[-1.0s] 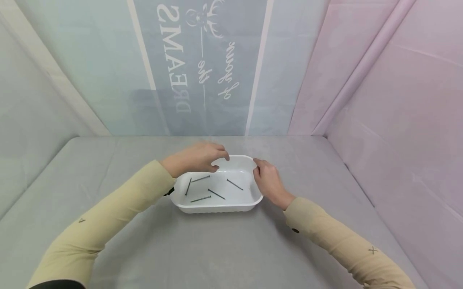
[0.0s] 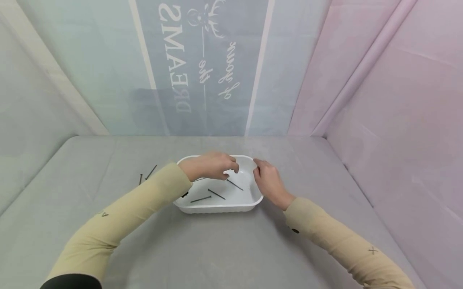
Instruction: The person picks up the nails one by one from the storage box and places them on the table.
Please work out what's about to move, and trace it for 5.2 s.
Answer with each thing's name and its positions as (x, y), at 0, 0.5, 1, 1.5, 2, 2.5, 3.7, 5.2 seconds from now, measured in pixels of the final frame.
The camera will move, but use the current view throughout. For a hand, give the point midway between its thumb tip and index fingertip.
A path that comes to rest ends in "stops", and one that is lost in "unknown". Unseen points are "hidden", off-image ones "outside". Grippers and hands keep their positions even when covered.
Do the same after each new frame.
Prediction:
dark metal nail: (235, 185) (235, 185) (235, 185) (237, 185) (237, 186) (237, 185) (238, 183) (232, 171)
left hand: (234, 178) (237, 181) (237, 185) (237, 188) (238, 186) (237, 185) (238, 182) (231, 170)

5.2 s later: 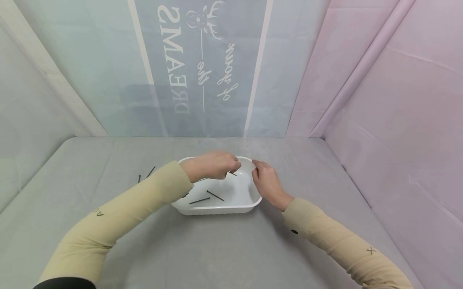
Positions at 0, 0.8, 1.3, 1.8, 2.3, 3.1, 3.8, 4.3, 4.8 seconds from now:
dark metal nail: (231, 173) (227, 174) (222, 171) (213, 164) (197, 160) (175, 160) (165, 164) (160, 169) (155, 175)
left hand: (230, 172) (225, 173) (218, 170) (209, 164) (194, 161) (176, 162) (166, 166) (161, 171) (157, 176)

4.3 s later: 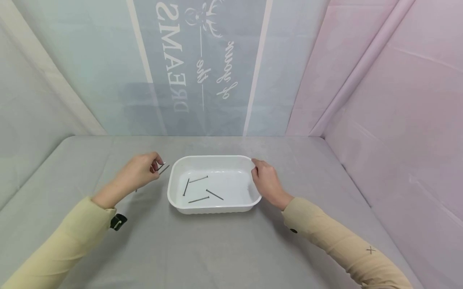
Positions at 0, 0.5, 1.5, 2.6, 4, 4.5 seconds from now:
dark metal nail: (158, 168) (154, 174) (150, 189) (150, 191) (151, 186) (151, 186)
left hand: (159, 170) (156, 175) (152, 188) (150, 190) (178, 167) (178, 168)

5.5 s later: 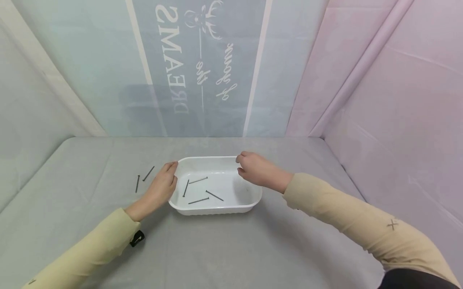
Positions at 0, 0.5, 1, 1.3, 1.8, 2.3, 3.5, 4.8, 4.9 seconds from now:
right hand: (242, 167) (231, 173) (222, 182) (219, 186) (215, 190) (214, 195) (212, 193) (219, 188) (220, 188)

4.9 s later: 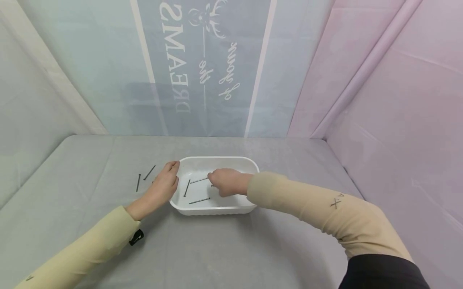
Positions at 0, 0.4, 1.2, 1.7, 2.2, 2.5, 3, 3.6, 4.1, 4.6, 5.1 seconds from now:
dark metal nail: (216, 189) (219, 184) (226, 174) (231, 169) (236, 165) (239, 163) (244, 161) (248, 157) (255, 154) (261, 153) (266, 152)
right hand: (221, 188) (224, 184) (233, 175) (237, 171) (241, 166) (245, 164) (249, 163) (253, 158) (259, 156) (264, 153) (270, 151)

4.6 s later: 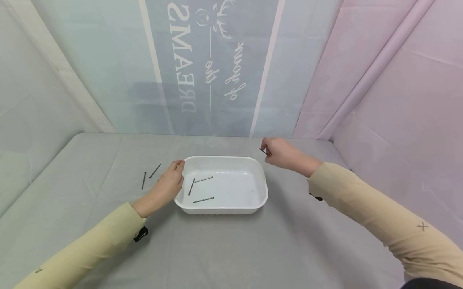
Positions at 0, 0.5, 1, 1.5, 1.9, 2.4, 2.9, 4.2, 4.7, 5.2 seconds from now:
dark metal nail: (266, 153) (272, 153) (276, 156) (278, 159) (278, 163) (279, 167) (279, 170) (281, 175) stops
right hand: (270, 154) (275, 152) (279, 155) (281, 159) (282, 162) (283, 166) (284, 170) (286, 176) stops

